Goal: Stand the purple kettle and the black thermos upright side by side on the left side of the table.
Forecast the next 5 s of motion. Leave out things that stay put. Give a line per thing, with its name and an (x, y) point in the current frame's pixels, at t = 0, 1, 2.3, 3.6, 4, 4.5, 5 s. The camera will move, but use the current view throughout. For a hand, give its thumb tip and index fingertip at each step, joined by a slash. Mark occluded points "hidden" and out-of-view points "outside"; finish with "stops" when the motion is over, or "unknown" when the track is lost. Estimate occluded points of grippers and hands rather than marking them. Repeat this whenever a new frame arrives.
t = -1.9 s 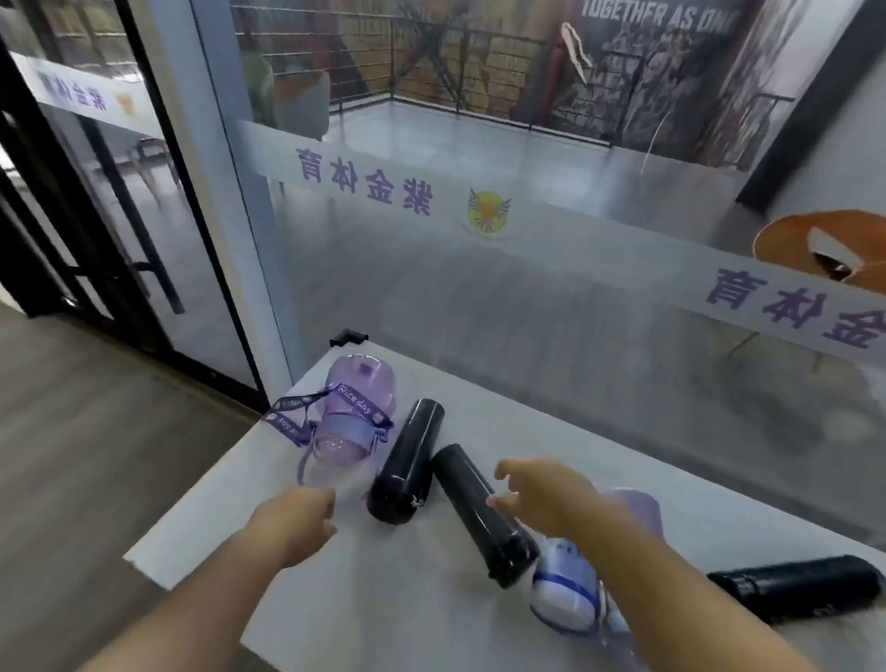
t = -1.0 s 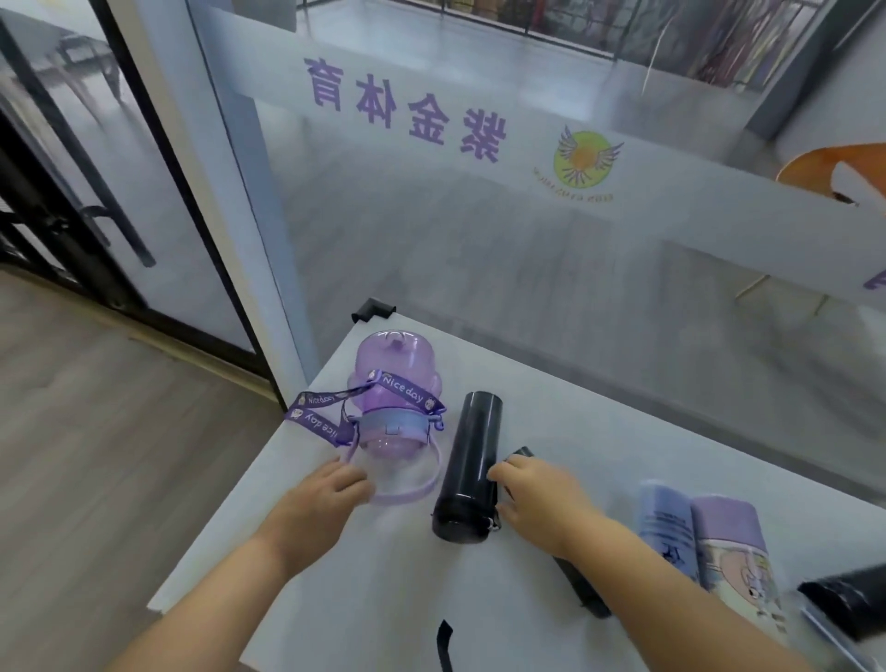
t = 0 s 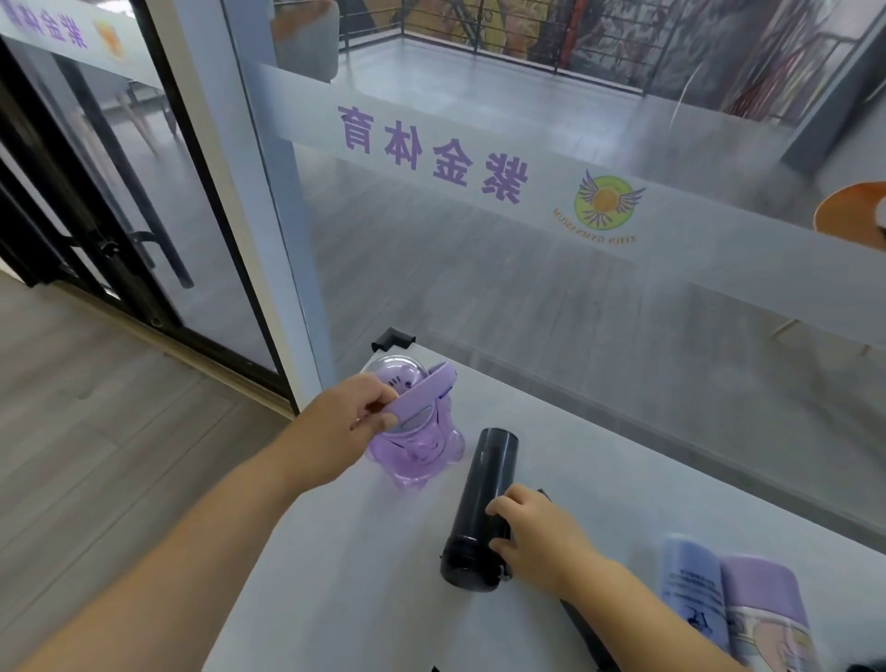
black thermos with wrist loop: (480, 507) (480, 507) (465, 501) (470, 483) (471, 480) (472, 484) (462, 489)
dark gray tumbler with black lid: (581, 617) (581, 617) (548, 603) (572, 547) (572, 575) (589, 569) (589, 569)
left hand: (393, 413)/(400, 415) (367, 514)/(357, 476) (450, 565)/(438, 479) (479, 521)/(478, 466) (476, 530)/(478, 469) (499, 541)/(492, 509) outside
right hand: (490, 534)/(483, 500) (501, 570)/(452, 519) (519, 574)/(524, 506) (590, 581)/(601, 518) (562, 579)/(561, 503) (618, 565)/(622, 496) outside

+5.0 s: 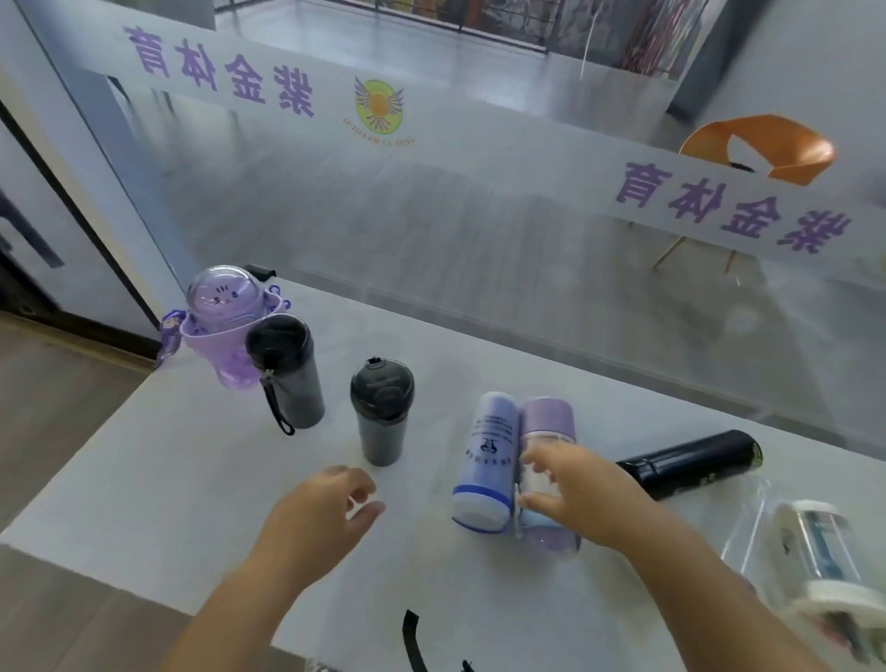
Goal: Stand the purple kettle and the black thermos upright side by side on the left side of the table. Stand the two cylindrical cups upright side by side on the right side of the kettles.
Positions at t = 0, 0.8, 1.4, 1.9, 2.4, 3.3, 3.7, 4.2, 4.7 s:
pale blue cup with blue-rimmed lid: (487, 461) (487, 455) (474, 440) (481, 444) (479, 445) (467, 447) stops
lilac cartoon bottle: (548, 471) (548, 465) (538, 462) (563, 435) (563, 433) (566, 426) stops
clear cup with beige lid: (644, 545) (644, 545) (644, 545) (644, 545) (644, 545) (644, 545) (564, 589) (596, 592) (668, 531)
left hand: (380, 495)/(371, 486) (504, 517)/(464, 468) (508, 474)/(492, 406) (509, 473)/(499, 407) (513, 481)/(493, 428) (554, 584)/(540, 549) (558, 657)/(612, 597) outside/(644, 610) (728, 596)/(682, 490)
right hand: (512, 491)/(514, 451) (531, 517)/(580, 468) (524, 528)/(570, 464) (584, 458)/(610, 411) (570, 436)/(569, 372) (674, 595)/(684, 564) outside/(749, 653) (799, 666)/(797, 631) (791, 610)/(777, 565)

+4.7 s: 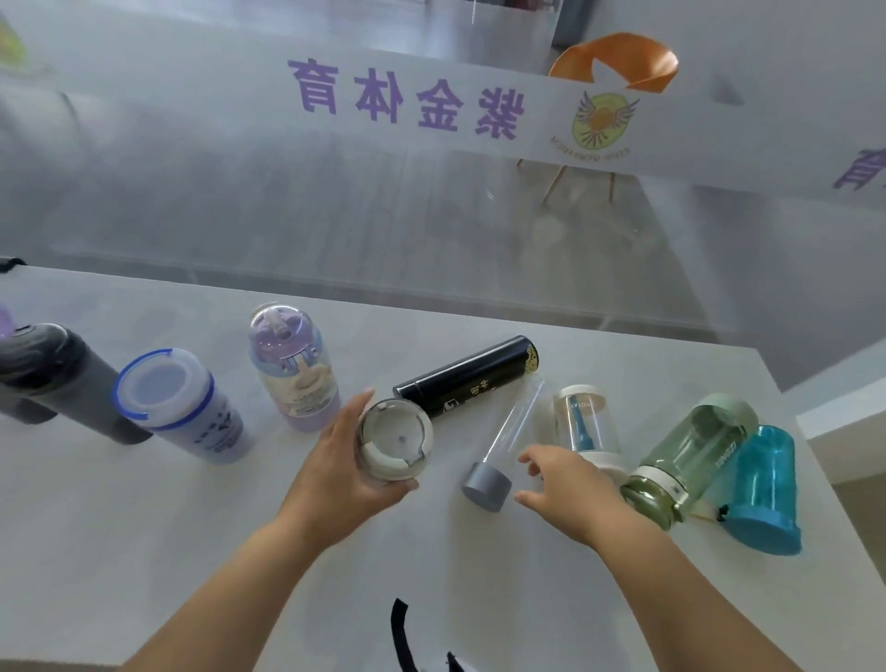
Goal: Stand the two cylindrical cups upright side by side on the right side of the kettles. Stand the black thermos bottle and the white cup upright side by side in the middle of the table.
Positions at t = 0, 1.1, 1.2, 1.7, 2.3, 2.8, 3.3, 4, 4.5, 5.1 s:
clear cup with beige lid: (393, 441) (375, 426) (375, 426) (374, 424) (365, 439) stops
slim clear bottle with gray cap: (503, 446) (487, 412) (506, 392) (514, 406) (506, 412) stops
black thermos with gold print: (467, 378) (467, 378) (467, 378) (467, 378) (467, 378) (474, 376) (498, 336) (506, 314) (494, 329) (482, 329)
clear cup with white lid and straw: (588, 432) (588, 432) (588, 432) (588, 432) (588, 432) (588, 432) (588, 432) (581, 430) (583, 389) (565, 390)
left hand: (417, 487)/(382, 397) (407, 450)/(364, 374) (404, 452)/(362, 375) (407, 444)/(367, 376) (459, 364)/(445, 339) (444, 415)/(435, 375) (469, 347)/(460, 311) (526, 314)/(539, 258) (520, 314)/(527, 265) (499, 321)/(520, 273)
right hand: (514, 487)/(517, 449) (473, 439)/(481, 387) (478, 416)/(496, 369) (489, 440)/(500, 384) (563, 401)/(566, 364) (559, 374)/(566, 353) (569, 393)/(579, 377) (552, 444)/(590, 391) (581, 410)/(603, 366) (575, 392)/(570, 376)

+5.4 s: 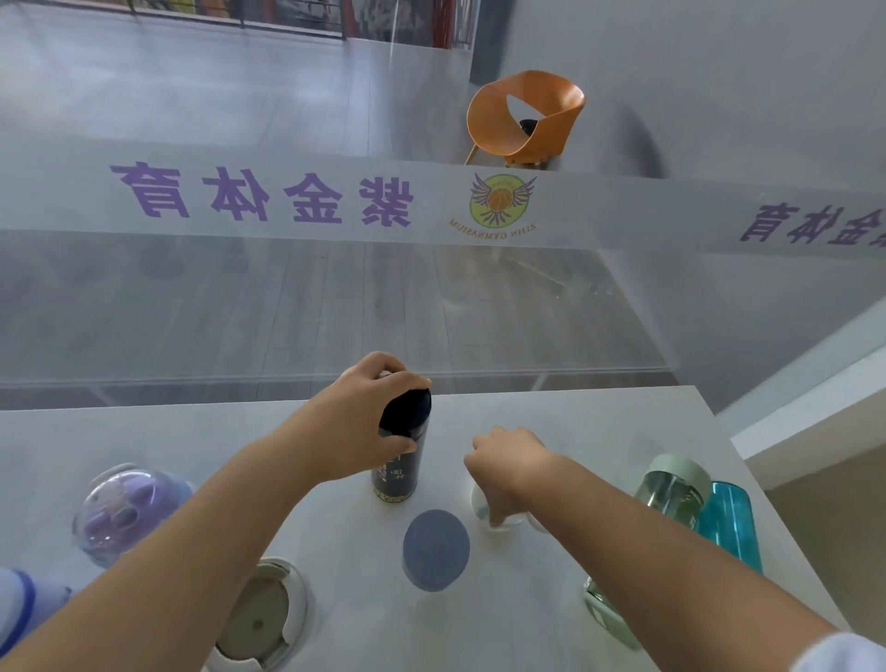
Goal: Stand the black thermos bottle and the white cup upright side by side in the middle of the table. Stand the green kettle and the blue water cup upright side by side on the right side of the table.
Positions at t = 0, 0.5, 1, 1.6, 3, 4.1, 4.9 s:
clear cup with white lid and straw: (498, 499) (516, 486) stops
green translucent bottle: (656, 524) (656, 524) (656, 524) (656, 524) (695, 499) (683, 485) (656, 501)
teal blue water cup: (731, 527) (731, 527) (731, 527) (731, 527) (763, 579) (801, 511) outside
left hand: (416, 442)/(431, 378) (396, 417)/(397, 390) (489, 551)/(498, 488) (680, 626)/(664, 564) (770, 516)/(733, 437) (753, 490)/(719, 411) outside/(488, 605)
right hand: (489, 512)/(484, 475) (519, 450)/(526, 402) (625, 623)/(631, 533) outside/(805, 642) outside/(737, 581) (808, 528)/(809, 442) (771, 607)/(712, 452)

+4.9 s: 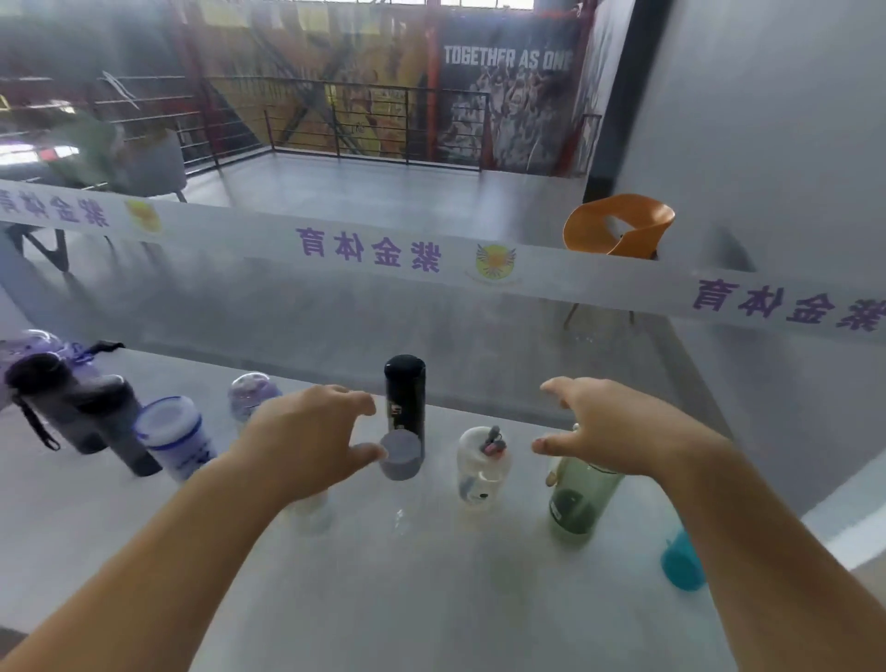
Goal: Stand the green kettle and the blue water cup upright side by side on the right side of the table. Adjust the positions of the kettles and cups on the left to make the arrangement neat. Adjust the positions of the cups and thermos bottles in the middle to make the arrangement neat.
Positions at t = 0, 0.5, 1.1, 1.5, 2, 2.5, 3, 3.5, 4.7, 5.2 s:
purple kettle with strap: (39, 352) (39, 352) (39, 352) (39, 352) (34, 365) (63, 384) (61, 362) (90, 350) (81, 340) (78, 336)
black thermos with wrist loop: (55, 402) (55, 402) (55, 402) (55, 402) (55, 402) (54, 395) (87, 364) (121, 336) stops
left hand: (400, 440)/(387, 402) (67, 493)/(65, 458) outside outside (3, 343)/(10, 311) (39, 364)/(48, 337) (24, 345)/(64, 317) (54, 327)/(93, 306) (50, 298)/(61, 286) (58, 341)/(71, 333)
right hand: (531, 440)/(541, 379) (202, 465)/(236, 400) (64, 362)/(86, 323) (44, 339)/(61, 313) (5, 354)/(43, 336) (5, 376)/(40, 361) (52, 348)/(77, 336) (96, 321)/(122, 307) (77, 291)/(109, 272) (103, 347)/(143, 331)

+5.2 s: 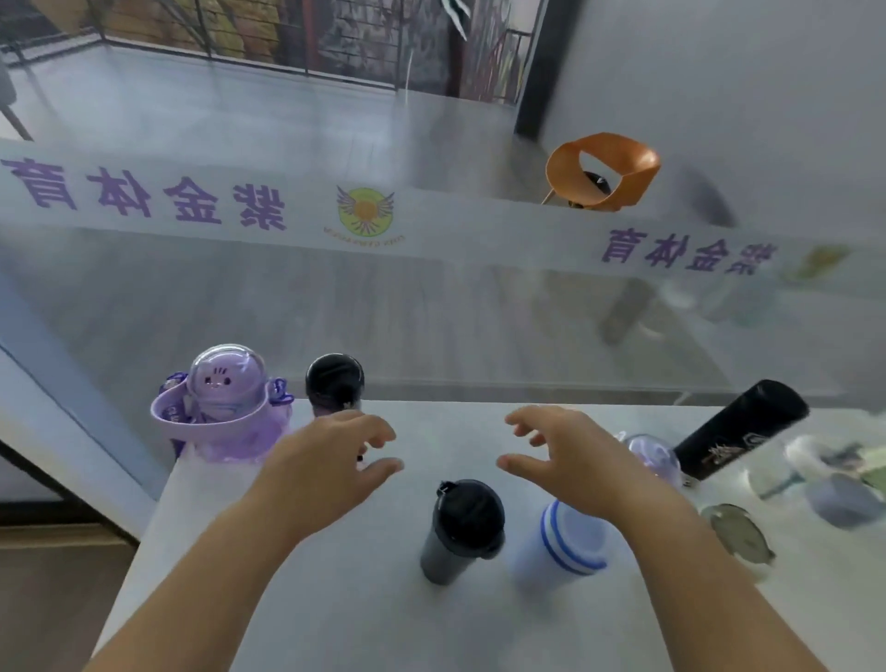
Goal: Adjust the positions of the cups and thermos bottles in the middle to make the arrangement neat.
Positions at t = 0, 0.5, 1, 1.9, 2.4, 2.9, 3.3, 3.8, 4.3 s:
dark gray tumbler with black lid: (462, 529) (466, 536) (457, 466) (443, 413) (445, 407) (451, 403) stops
pale blue cup with blue-rimmed lid: (565, 545) (569, 543) (557, 525) (521, 422) (513, 409) (521, 405) (530, 405) stops
lilac cartoon bottle: (651, 461) (651, 461) (651, 461) (651, 461) (651, 461) (651, 461) (651, 461) (651, 461) (660, 490)
left hand: (408, 460)/(399, 438) (499, 568)/(505, 488) (476, 486)/(479, 414) (453, 417)/(460, 358) (453, 413)/(459, 354) (470, 395)/(459, 347) (499, 386)/(482, 369) (592, 475)/(574, 444) (678, 510)/(673, 433)
right hand: (497, 456)/(503, 414) (573, 552)/(559, 473) (563, 536)/(538, 471) (525, 419)/(519, 375) (515, 406)/(509, 365) (512, 396)/(512, 348) (588, 384)/(578, 343) (715, 478)/(707, 431) (741, 562)/(718, 493)

